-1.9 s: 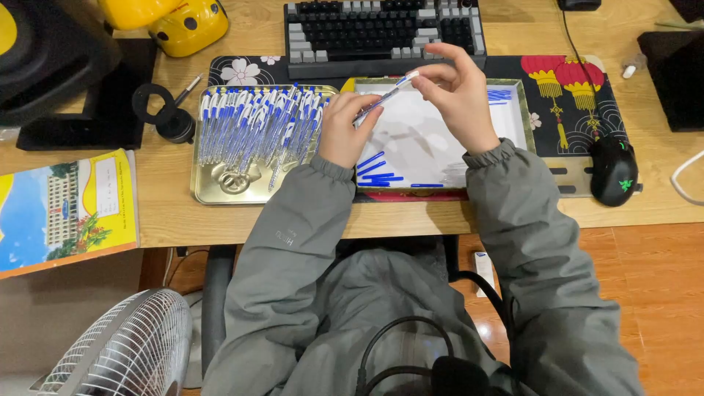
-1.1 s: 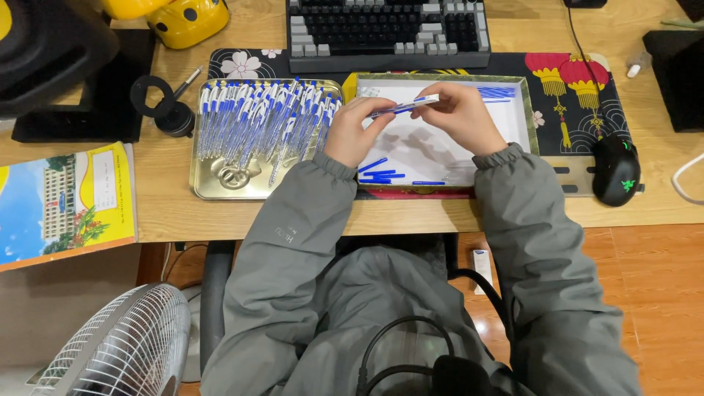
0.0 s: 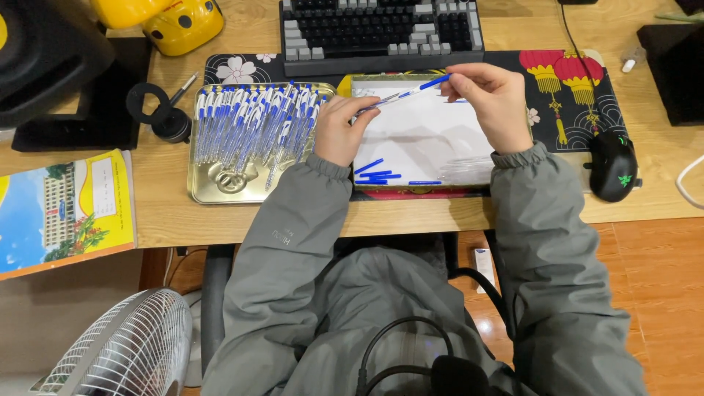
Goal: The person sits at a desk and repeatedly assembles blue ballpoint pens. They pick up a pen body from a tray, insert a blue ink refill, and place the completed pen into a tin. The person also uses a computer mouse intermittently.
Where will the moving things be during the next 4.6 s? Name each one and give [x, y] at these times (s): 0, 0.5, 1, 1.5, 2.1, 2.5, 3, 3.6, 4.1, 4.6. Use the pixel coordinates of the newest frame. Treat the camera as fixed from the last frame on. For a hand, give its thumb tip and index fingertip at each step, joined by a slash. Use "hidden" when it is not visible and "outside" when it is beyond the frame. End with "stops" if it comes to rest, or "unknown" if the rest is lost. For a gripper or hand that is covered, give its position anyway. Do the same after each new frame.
blue and white ballpoint pen: [381, 102] [392, 102] [382, 101] [380, 94] [380, 100] [383, 104] [396, 133] [396, 143] [394, 141] [386, 147]
left hand: [376, 111]/[378, 100] [379, 116]/[381, 104] [376, 110]/[377, 99] [371, 109]/[375, 96] [363, 109]/[378, 97] [369, 112]/[378, 103] [402, 162]/[392, 126] [404, 166]/[391, 140] [399, 165]/[387, 142] [395, 162]/[387, 151]
right hand: [453, 76]/[448, 72] [439, 85]/[435, 63] [424, 123]/[422, 77] [409, 131]/[406, 135] [408, 140]/[407, 142] [409, 141]/[406, 141] [410, 139]/[407, 141] [426, 112]/[415, 99] [399, 141]/[404, 100] [383, 153]/[390, 108]

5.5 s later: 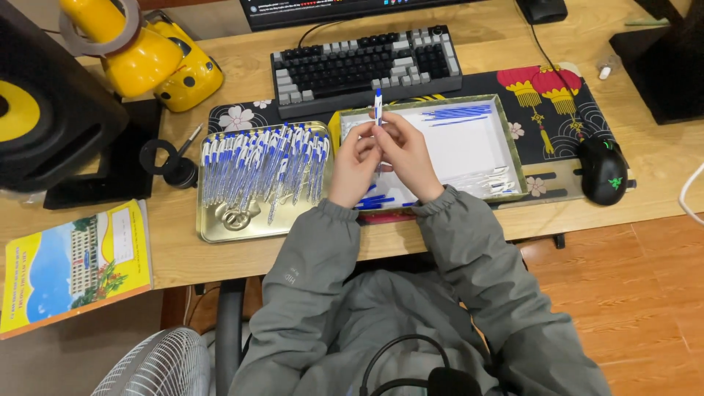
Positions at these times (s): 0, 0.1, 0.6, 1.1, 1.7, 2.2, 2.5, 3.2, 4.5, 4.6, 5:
blue and white ballpoint pen: [378, 121] [377, 124] [376, 127] [379, 134] [271, 157] hidden hidden hidden hidden hidden hidden
black computer mouse: [602, 171] [602, 171] [602, 171] [602, 171] [602, 171] [602, 171] [602, 171] [602, 171] [582, 159] [582, 158] [578, 154]
left hand: [383, 144]/[378, 122] [382, 146]/[378, 125] [378, 148]/[376, 125] [374, 150]/[374, 128] [279, 160]/[275, 155] [357, 131]/[365, 120] [347, 139]/[362, 129] [338, 125]/[349, 122] [337, 124]/[346, 124] [339, 124]/[344, 125] [341, 123]/[346, 117]
right hand: [374, 132]/[369, 113] [373, 132]/[367, 118] [375, 136]/[383, 95] [376, 140]/[392, 96] [417, 129]/[419, 99] [448, 148]/[451, 148] [454, 179]/[454, 178] [460, 133]/[456, 115] [566, 150]/[587, 137] [566, 150]/[589, 133] [562, 149]/[587, 128]

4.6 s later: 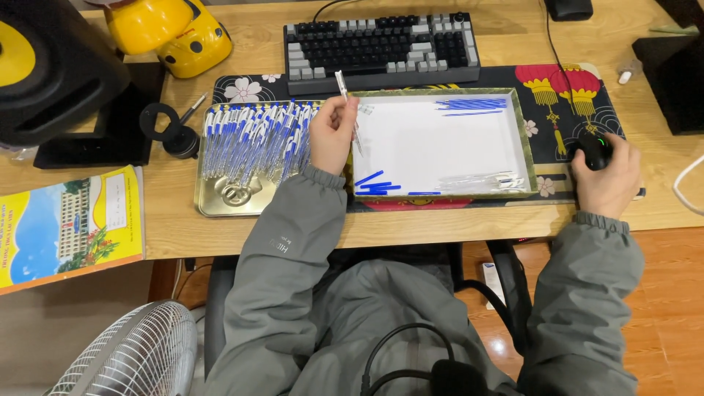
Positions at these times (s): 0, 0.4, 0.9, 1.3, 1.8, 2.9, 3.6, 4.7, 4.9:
clear ballpoint pen with white clip: [350, 112] [349, 105] [346, 103] [352, 106] [353, 108] [334, 95] [338, 107] [361, 120] [362, 121]
black computer mouse: [596, 162] [593, 157] [590, 157] [590, 159] [586, 161] [578, 165] stops
left hand: [354, 103]/[359, 105] [356, 102]/[362, 97] [356, 104]/[351, 89] [359, 107]/[364, 100] [361, 109]/[365, 102] [343, 95]/[347, 95] [349, 107]/[347, 100] [369, 126]/[366, 114] [368, 126]/[367, 114]
right hand: [580, 152]/[607, 136] [577, 151]/[605, 131] [576, 151]/[598, 134] [576, 151]/[599, 137] [573, 152]/[592, 135] [585, 131]/[591, 120] [354, 144]/[357, 131] [391, 105]/[388, 104] [391, 105]/[389, 103]

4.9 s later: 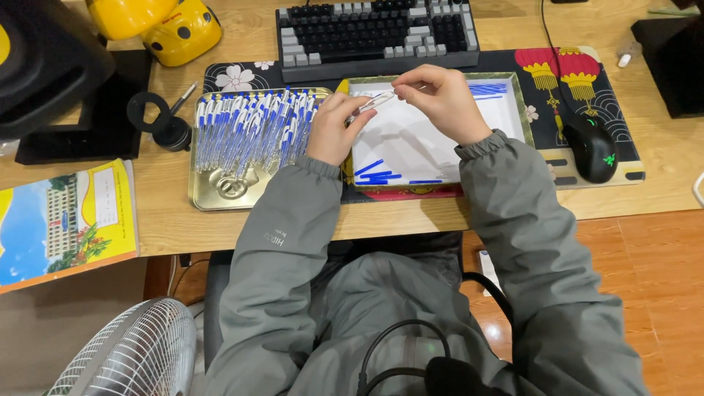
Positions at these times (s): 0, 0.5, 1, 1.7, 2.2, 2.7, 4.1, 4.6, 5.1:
short blue pen plunger: [368, 167] [368, 167] [368, 167] [368, 167] [369, 167] [403, 117] [413, 96] [413, 95] [412, 102]
thin blue ink refill: hidden hidden [451, 62] [433, 72] hidden hidden hidden hidden hidden
right hand: [397, 88]/[394, 87] [472, 105]/[474, 98] [455, 72]/[443, 70] [430, 73]/[426, 75] [374, 165]/[372, 158] [408, 123]/[399, 114] [399, 104]/[399, 93] [403, 101]/[398, 95] [400, 109]/[397, 98]

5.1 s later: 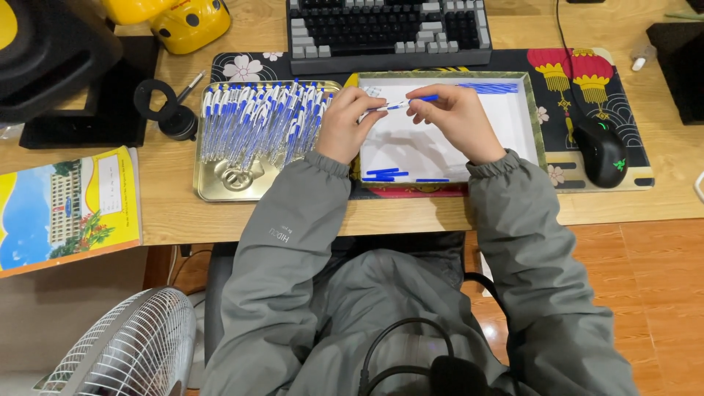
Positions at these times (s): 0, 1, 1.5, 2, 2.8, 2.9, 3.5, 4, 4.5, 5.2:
clear ballpoint pen with white clip: [375, 109] [389, 119] [378, 104] [386, 107] [384, 106] [379, 104] [387, 110] [378, 98] [282, 117] hidden
left hand: [383, 110]/[387, 101] [390, 118]/[394, 114] [386, 109]/[380, 97] [390, 112]/[385, 104] [391, 110]/[387, 96] [388, 107]/[382, 92] [391, 115]/[376, 110] [384, 105]/[374, 103] [300, 108]/[285, 111] [333, 100]/[327, 100]
right hand: [411, 106]/[408, 94] [412, 122]/[410, 119] [447, 82]/[433, 104] [435, 88]/[425, 116] [412, 107]/[412, 136] [400, 128]/[406, 146] [436, 90]/[411, 136] [395, 122]/[401, 149] [387, 139]/[391, 153] [476, 106]/[477, 97]

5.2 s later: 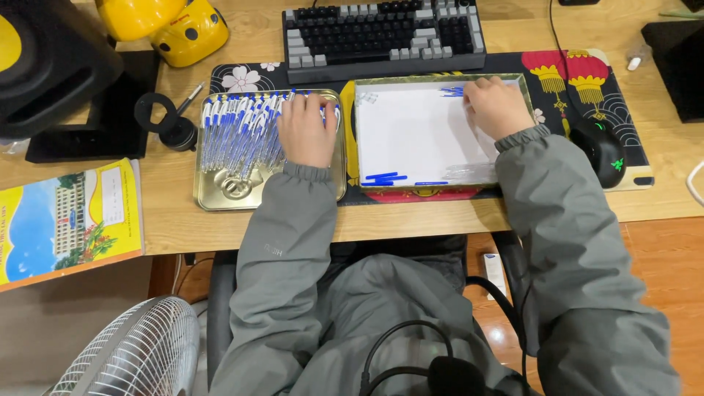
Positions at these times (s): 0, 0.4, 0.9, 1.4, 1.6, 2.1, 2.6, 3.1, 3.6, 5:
left hand: [329, 108]/[323, 108] [333, 108]/[333, 110] [336, 110]/[335, 113] [339, 111]/[336, 112] [339, 111]/[338, 115] [342, 114]/[341, 117] [343, 116]/[342, 119] [344, 117]/[343, 120] stops
right hand: [472, 110]/[472, 101] [471, 95]/[472, 90] [473, 97]/[479, 96] [479, 95]/[476, 88] [513, 86]/[513, 89] [581, 112]/[593, 96] [571, 138]/[583, 116] [581, 141]/[596, 125] [582, 144]/[594, 124] [467, 171]/[469, 165]

